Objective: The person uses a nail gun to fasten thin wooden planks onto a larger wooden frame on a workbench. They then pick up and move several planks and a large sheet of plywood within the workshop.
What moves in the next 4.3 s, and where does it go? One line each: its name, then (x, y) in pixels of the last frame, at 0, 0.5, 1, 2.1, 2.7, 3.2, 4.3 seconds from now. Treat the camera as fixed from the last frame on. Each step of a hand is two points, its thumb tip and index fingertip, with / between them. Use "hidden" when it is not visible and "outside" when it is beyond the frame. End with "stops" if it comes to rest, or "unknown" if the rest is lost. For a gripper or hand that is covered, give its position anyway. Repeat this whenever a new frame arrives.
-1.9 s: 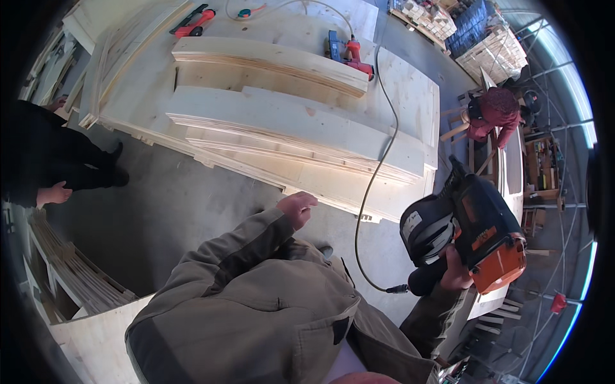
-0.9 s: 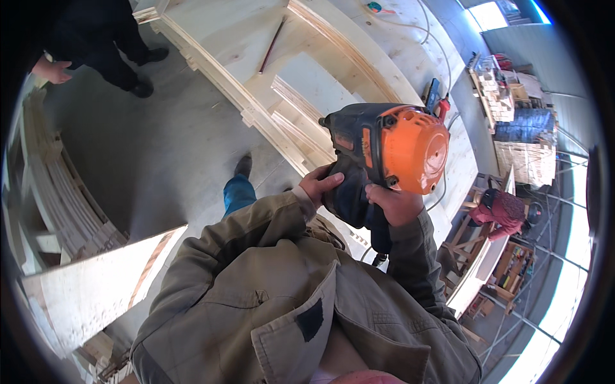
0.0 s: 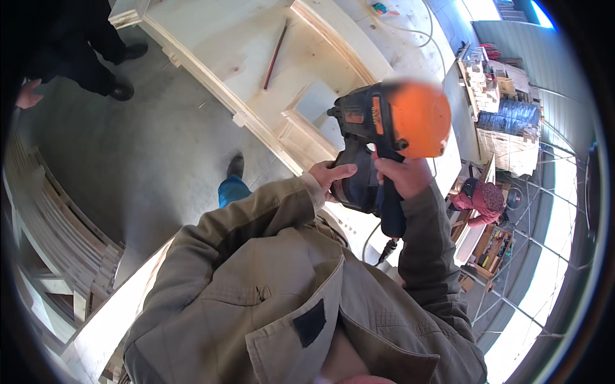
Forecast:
orange and black pneumatic nail gun: (386, 136) (402, 193) (388, 231) (378, 292) (399, 279) (403, 304) (418, 283)
left hand: (352, 167)/(352, 171) (365, 206)/(356, 195) (362, 235)/(354, 211) (367, 206)/(393, 186) (365, 232)/(379, 218) (377, 239)/(385, 223) (398, 238)/(406, 225)
right hand: (378, 158)/(378, 152) (386, 218)/(401, 197) (385, 248)/(401, 236) (362, 299)/(374, 289) (389, 288)/(394, 280) (394, 308)/(397, 305) (408, 290)/(413, 284)

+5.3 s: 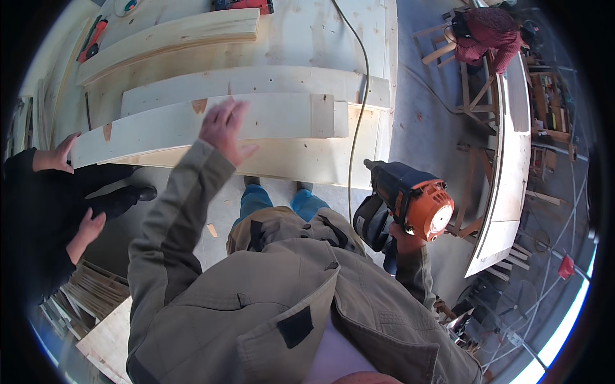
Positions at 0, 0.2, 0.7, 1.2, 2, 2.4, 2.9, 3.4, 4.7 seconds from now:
orange and black pneumatic nail gun: (404, 202) (408, 192) (399, 159) (357, 139) (351, 132) (327, 124) (181, 105) (158, 109) (92, 118)
left hand: (250, 145)/(249, 108) (319, 209)/(313, 197) (370, 210)/(352, 160) (336, 169)/(330, 148) (327, 169)/(326, 152) (303, 180)/(309, 160) (196, 166)/(205, 142) (180, 162)/(198, 150) (106, 166)/(125, 150)
right hand: (394, 228)/(397, 212) (393, 221)/(401, 200) (387, 196)/(395, 167) (347, 177)/(348, 163) (335, 171)/(332, 153) (311, 169)/(304, 142) (174, 155)/(166, 134) (148, 150)/(152, 141) (86, 151)/(86, 141)

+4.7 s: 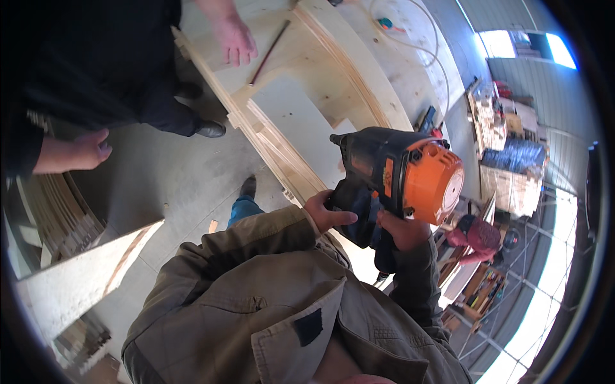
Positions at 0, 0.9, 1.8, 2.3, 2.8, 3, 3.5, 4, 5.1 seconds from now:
orange and black pneumatic nail gun: (392, 178) (398, 293) (381, 297) (384, 293) (393, 299) (393, 297) (395, 292) (410, 291) (407, 265)
left hand: (354, 217)/(348, 200) (368, 300)/(361, 285) (355, 308)/(344, 302) (359, 303)/(348, 297) (367, 306)/(357, 302) (370, 306)/(356, 300) (371, 302)/(362, 294) (387, 297)/(380, 289) (378, 280)/(372, 268)
right hand: (386, 213)/(388, 201) (390, 310)/(396, 300) (374, 313)/(380, 304) (382, 310)/(389, 301) (390, 313)/(395, 305) (391, 312)/(396, 303) (392, 307)/(397, 298) (404, 305)/(408, 297) (400, 286)/(408, 276)

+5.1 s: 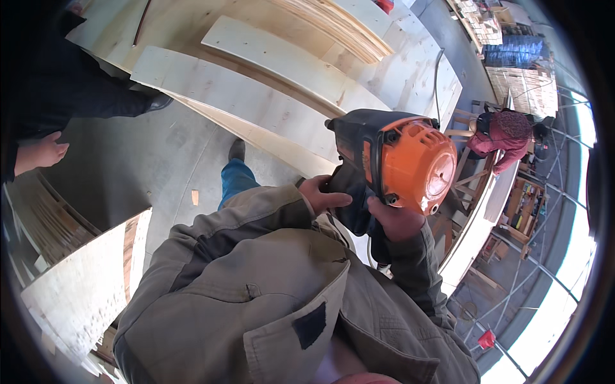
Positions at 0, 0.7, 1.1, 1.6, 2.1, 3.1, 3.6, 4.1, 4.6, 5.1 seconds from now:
orange and black pneumatic nail gun: (386, 165) (306, 88) (187, 30) (228, 21) (360, 129) (397, 217) (397, 216) (394, 212) (394, 213) (389, 218)
left hand: (346, 199)/(342, 185) (273, 144)/(276, 130) (189, 82)/(207, 85) (227, 77)/(236, 80) (335, 173)/(326, 172) (365, 234)/(354, 231) (320, 202)/(310, 188) (281, 197)/(269, 186) (283, 191)/(269, 178) (296, 183)/(286, 167)
right hand: (376, 200)/(382, 179) (291, 136)/(292, 109) (181, 63)/(180, 55) (221, 52)/(219, 39) (356, 164)/(354, 141) (392, 240)/(398, 226) (389, 233)/(390, 224) (387, 227)/(387, 224) (385, 228)/(386, 221) (379, 231)/(380, 228)

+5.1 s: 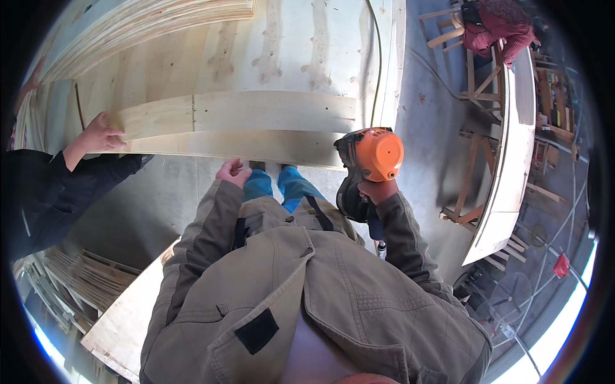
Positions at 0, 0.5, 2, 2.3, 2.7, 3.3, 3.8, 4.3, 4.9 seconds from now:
orange and black pneumatic nail gun: (368, 165) (369, 165) (364, 151) (368, 149) (370, 146) (365, 153) (366, 157) (367, 161) (366, 163)
left hand: (250, 170)/(238, 159) (252, 165)/(234, 149) (231, 202)/(229, 198) (230, 199)/(229, 196) (230, 198)/(229, 197) (227, 205)/(224, 203) (226, 210)/(222, 204) (227, 211)/(223, 206) (230, 204)/(222, 199)
right hand: (360, 186)/(361, 181) (366, 186)/(363, 172) (363, 177)/(359, 170) (365, 175)/(357, 162) (368, 174)/(359, 156) (364, 178)/(362, 173) (365, 180)/(364, 173) (365, 185)/(363, 176) (367, 188)/(363, 177)

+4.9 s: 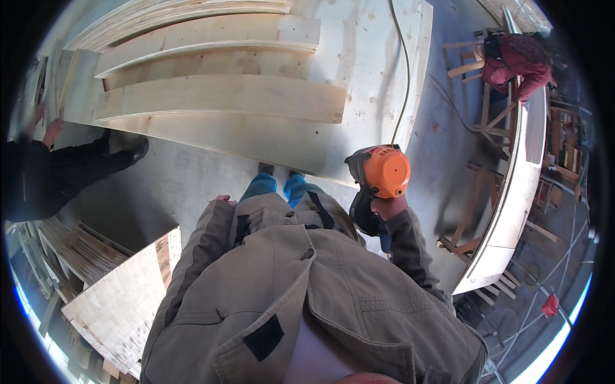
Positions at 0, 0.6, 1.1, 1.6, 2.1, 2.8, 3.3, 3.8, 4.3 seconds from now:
orange and black pneumatic nail gun: (377, 180) (375, 136) (330, 97) (202, 69) (187, 71) (145, 74) (86, 89) (93, 86) (84, 91)
left hand: (235, 202)/(227, 195) (238, 185)/(232, 177) (238, 199)/(230, 196) (223, 210)/(219, 209) (227, 207)/(222, 207) (225, 205)/(226, 208) (239, 234)/(240, 232) (220, 217)/(221, 216) (226, 216)/(226, 215)
right hand: (374, 205)/(372, 193) (372, 167)/(370, 148) (334, 132)/(324, 108) (210, 97)/(205, 85) (197, 98)/(195, 89) (156, 90)/(155, 86) (93, 96)/(93, 92) (100, 95)/(98, 91) (91, 96)/(89, 91)

